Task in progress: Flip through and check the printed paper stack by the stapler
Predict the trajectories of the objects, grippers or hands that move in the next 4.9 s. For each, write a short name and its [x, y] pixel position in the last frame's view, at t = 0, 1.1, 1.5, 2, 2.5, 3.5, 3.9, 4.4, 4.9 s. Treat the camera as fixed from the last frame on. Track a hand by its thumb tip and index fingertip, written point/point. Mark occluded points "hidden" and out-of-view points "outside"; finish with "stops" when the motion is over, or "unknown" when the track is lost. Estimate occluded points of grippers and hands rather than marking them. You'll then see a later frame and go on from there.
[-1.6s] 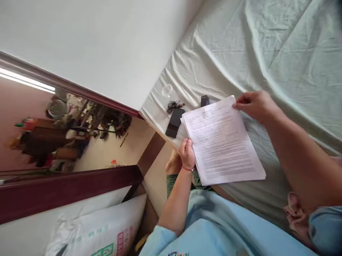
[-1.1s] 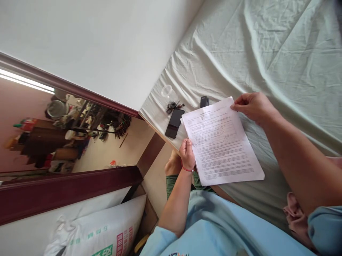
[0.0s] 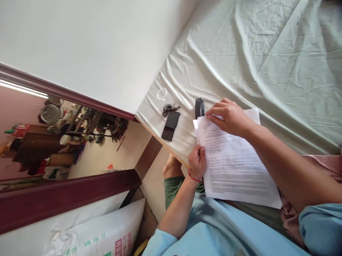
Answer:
stack of printed white papers: [236, 158] [239, 160] [238, 160] [239, 160] [240, 161] [244, 161] stops
left hand: [203, 147]/[205, 149] [205, 149]/[207, 151] [205, 148]/[206, 152] [206, 148]/[208, 150] [209, 149]/[210, 151] [209, 146]/[209, 139] [211, 148]/[210, 141] stops

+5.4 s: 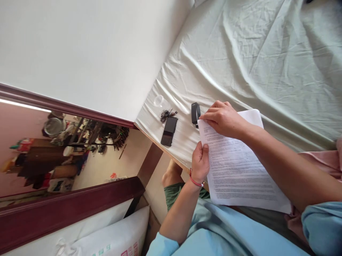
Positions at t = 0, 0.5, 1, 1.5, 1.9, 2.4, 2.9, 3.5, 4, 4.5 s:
stack of printed white papers: [240, 162] [241, 164] [241, 165] [238, 166] [234, 168] [229, 164] [230, 158] [232, 157] stops
left hand: [207, 143]/[210, 148] [207, 147]/[210, 152] [205, 147]/[211, 148] [196, 134]/[201, 137] [197, 135]/[200, 140] [195, 129]/[198, 131] [196, 126]/[198, 128] [189, 122]/[192, 125] [197, 112]/[190, 123] [197, 114]/[188, 124]
right hand: [204, 118]/[198, 122] [203, 120]/[201, 126] [204, 121]/[204, 127] [202, 125]/[204, 130] [208, 124]/[208, 128] [210, 122]/[211, 126] [211, 118]/[210, 122] stops

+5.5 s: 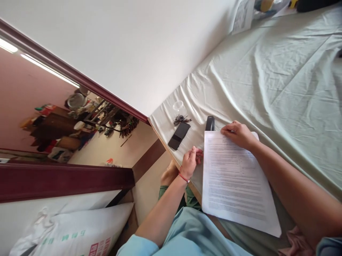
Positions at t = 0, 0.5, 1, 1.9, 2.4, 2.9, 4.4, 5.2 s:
stack of printed white papers: [236, 178] [229, 174] [221, 166] [219, 165] [220, 164] [219, 167] stops
left hand: [196, 145]/[202, 154] [204, 154]/[198, 164] [195, 153]/[193, 163] [193, 153]/[191, 164] [197, 155]/[194, 163] [194, 155]/[192, 164] stops
right hand: [222, 131]/[221, 135] [224, 129]/[224, 133] [233, 128]/[234, 131] [232, 125]/[235, 129] [234, 124]/[237, 128] [230, 128]/[233, 131] [230, 131]/[234, 134] [230, 131]/[234, 134]

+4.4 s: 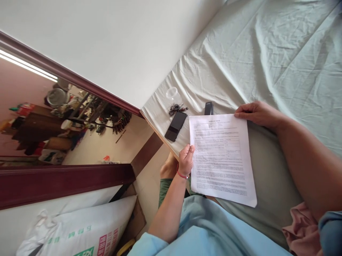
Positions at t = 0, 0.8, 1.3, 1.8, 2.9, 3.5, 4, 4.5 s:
stack of printed white papers: [221, 157] [221, 157] [221, 158] [222, 158] [223, 162] [223, 166] [225, 168] [227, 169]
left hand: [194, 145]/[192, 155] [193, 146]/[193, 154] [193, 145]/[192, 155] [193, 145]/[192, 155] [196, 147]/[193, 156] [196, 147]/[192, 157] [198, 149]/[193, 159] [200, 150]/[196, 160]
right hand: [232, 116]/[235, 120] [232, 116]/[235, 120] [232, 116]/[236, 121] [232, 117]/[236, 121] [222, 121]/[226, 123] [226, 122]/[226, 125] [213, 123]/[209, 124] [214, 120]/[214, 127]

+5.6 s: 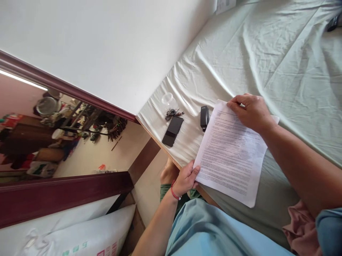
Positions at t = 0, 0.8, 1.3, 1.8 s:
stack of printed white papers: [234, 151] [217, 153] [215, 148] [213, 147]
left hand: [200, 165]/[202, 169] [193, 176]/[196, 186] [194, 174]/[196, 182] [195, 173]/[196, 182]
right hand: [230, 103]/[228, 109] [229, 116]/[232, 117] [229, 110]/[228, 111] [225, 110]/[224, 114]

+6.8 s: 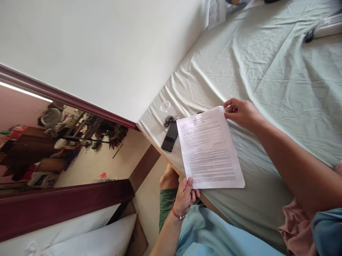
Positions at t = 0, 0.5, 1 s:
stack of printed white papers: [208, 149] [212, 174] [206, 154]
right hand: [220, 116]/[223, 111] [296, 221]/[275, 203] [214, 129]/[221, 129]

